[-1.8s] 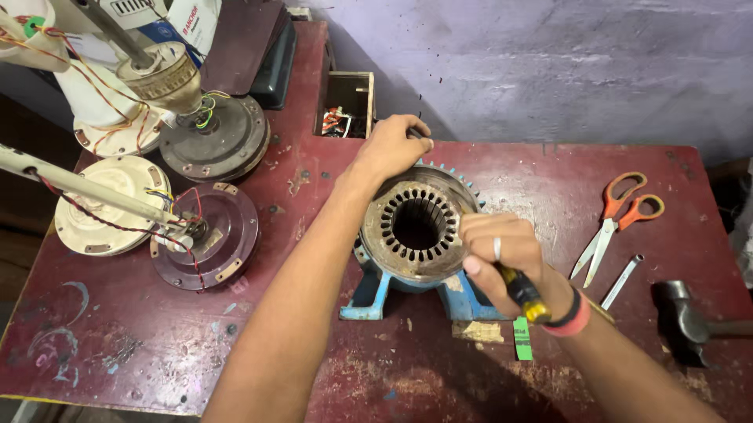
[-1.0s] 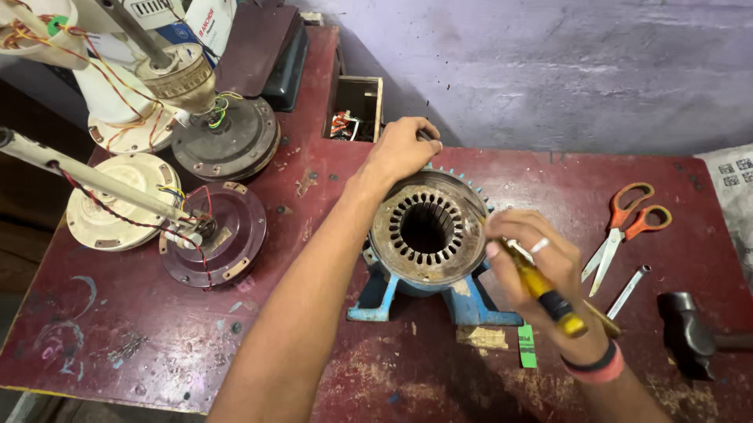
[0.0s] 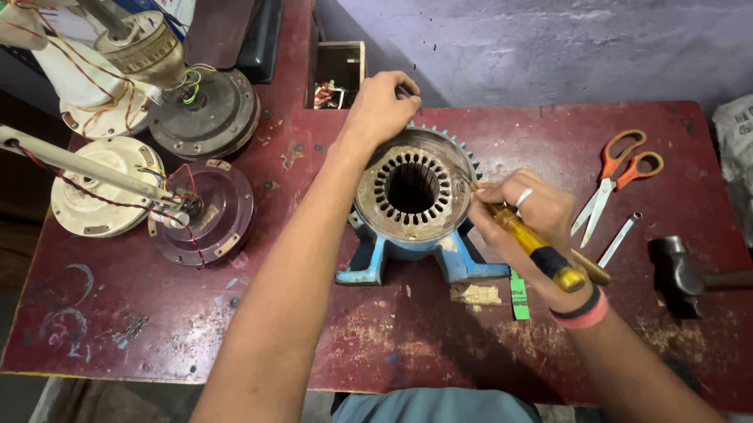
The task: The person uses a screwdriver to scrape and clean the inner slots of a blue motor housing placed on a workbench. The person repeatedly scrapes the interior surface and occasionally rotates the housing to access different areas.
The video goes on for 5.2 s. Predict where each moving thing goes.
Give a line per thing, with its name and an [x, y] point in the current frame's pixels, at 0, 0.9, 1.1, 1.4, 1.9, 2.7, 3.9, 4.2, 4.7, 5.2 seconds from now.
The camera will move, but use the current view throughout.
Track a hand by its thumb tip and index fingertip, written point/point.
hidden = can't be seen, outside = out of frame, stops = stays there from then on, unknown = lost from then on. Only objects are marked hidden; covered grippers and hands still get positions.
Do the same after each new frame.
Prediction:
yellow-handled screwdriver: [511, 224] [502, 215] [507, 228] [504, 233] [487, 209] [507, 228] [500, 221] [510, 242] [496, 209] [509, 239]

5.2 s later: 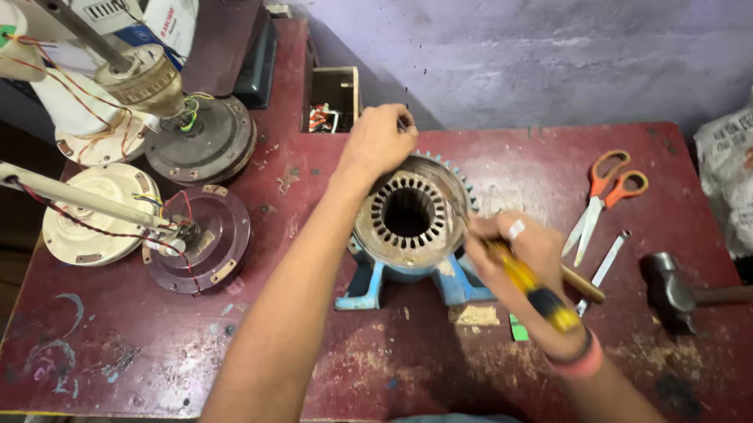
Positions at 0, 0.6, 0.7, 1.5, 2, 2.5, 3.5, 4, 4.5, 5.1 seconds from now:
yellow-handled screwdriver: [506, 262] [492, 232] [501, 255] [509, 268] [496, 242] [497, 243] [502, 250] [491, 229] [504, 250] [494, 238]

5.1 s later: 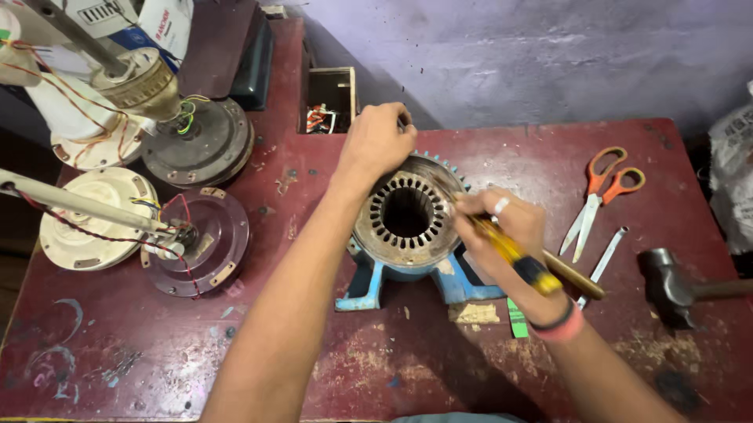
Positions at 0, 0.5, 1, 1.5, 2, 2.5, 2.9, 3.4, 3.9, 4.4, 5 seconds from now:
yellow-handled screwdriver: [491, 235] [492, 240] [501, 255] [489, 229] [482, 223] [494, 249] [500, 235] [492, 240] [491, 245] [504, 246] [479, 218]
right hand: [465, 216]/[470, 214] [465, 218]/[469, 215] [455, 207]/[459, 207] [457, 210]/[463, 209] [452, 209]/[456, 203] [452, 206]/[458, 207] [456, 210]/[461, 206] [452, 213]/[461, 212] [452, 214]/[461, 214] [459, 212]/[467, 209] [449, 202]/[459, 199]

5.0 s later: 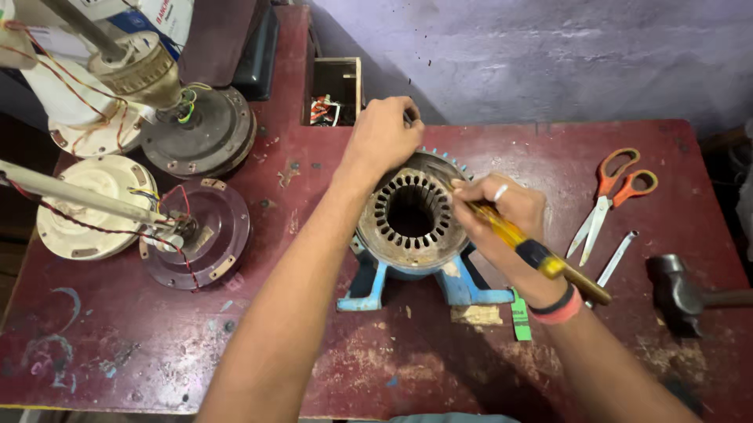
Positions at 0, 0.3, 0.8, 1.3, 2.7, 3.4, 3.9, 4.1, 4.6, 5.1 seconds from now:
yellow-handled screwdriver: [493, 222] [502, 234] [500, 226] [511, 250] [499, 227] [505, 240] [497, 221] [520, 246] [498, 219] [510, 240]
left hand: [417, 123]/[415, 119] [418, 124]/[416, 119] [421, 125]/[419, 121] [419, 123]/[417, 119] [383, 185]/[396, 150] stops

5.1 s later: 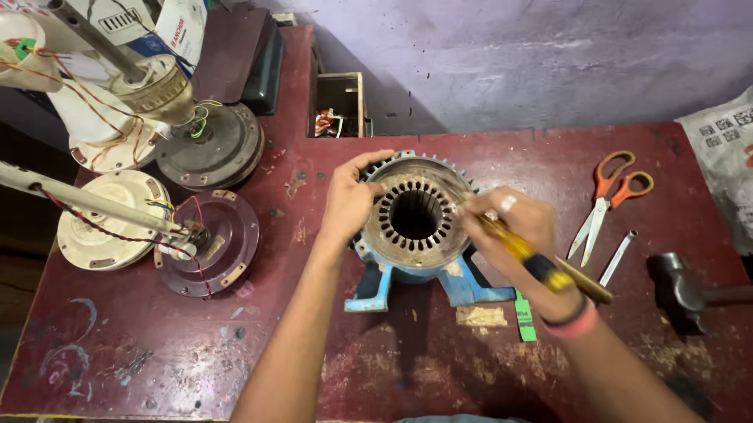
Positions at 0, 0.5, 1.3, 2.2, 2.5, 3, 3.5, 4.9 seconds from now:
yellow-handled screwdriver: [504, 236] [510, 236] [548, 278] [533, 287] [535, 288] [547, 282] [529, 282] [538, 296]
blue motor housing: [415, 224] [417, 225] [418, 226] [411, 231] [414, 235] [416, 225] [415, 236] [431, 234]
left hand: [382, 188]/[392, 153] [383, 189]/[392, 154] [383, 191]/[395, 156] [379, 184]/[388, 163] [375, 184]/[387, 168] [360, 175]/[385, 165] [362, 181]/[383, 170] [382, 179]/[393, 174]
right hand: [464, 205]/[471, 203] [469, 205]/[476, 203] [534, 252]/[550, 256] [526, 259]/[539, 264] [527, 278]/[540, 288] [526, 266]/[539, 272] [516, 260]/[531, 265] [526, 272]/[547, 279]

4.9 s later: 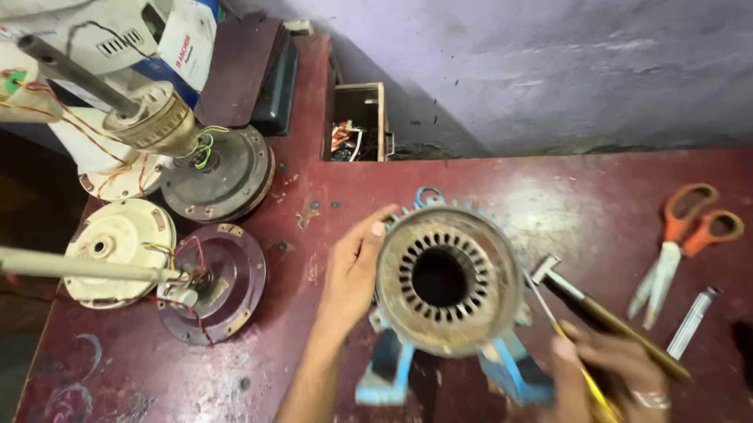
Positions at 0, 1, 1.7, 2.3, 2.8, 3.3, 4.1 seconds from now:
yellow-handled screwdriver: [587, 381] [610, 325] [543, 313] [556, 277] [526, 285] [535, 249] [541, 240]
blue motor housing: [445, 289] [455, 316] [421, 266] [423, 270] [418, 281] [423, 288] [420, 270]
left hand: [381, 224]/[395, 209] [435, 279]/[433, 242] [383, 205]/[393, 181] [375, 207]/[393, 180] [372, 227]/[388, 197] [375, 228]/[393, 200] [370, 213]/[398, 176]
right hand: [569, 346]/[598, 357] [594, 323]/[582, 322] [509, 292]/[522, 282] [514, 260]/[533, 264] [487, 282]/[502, 274] [493, 256]/[485, 244] [492, 247]/[477, 236]

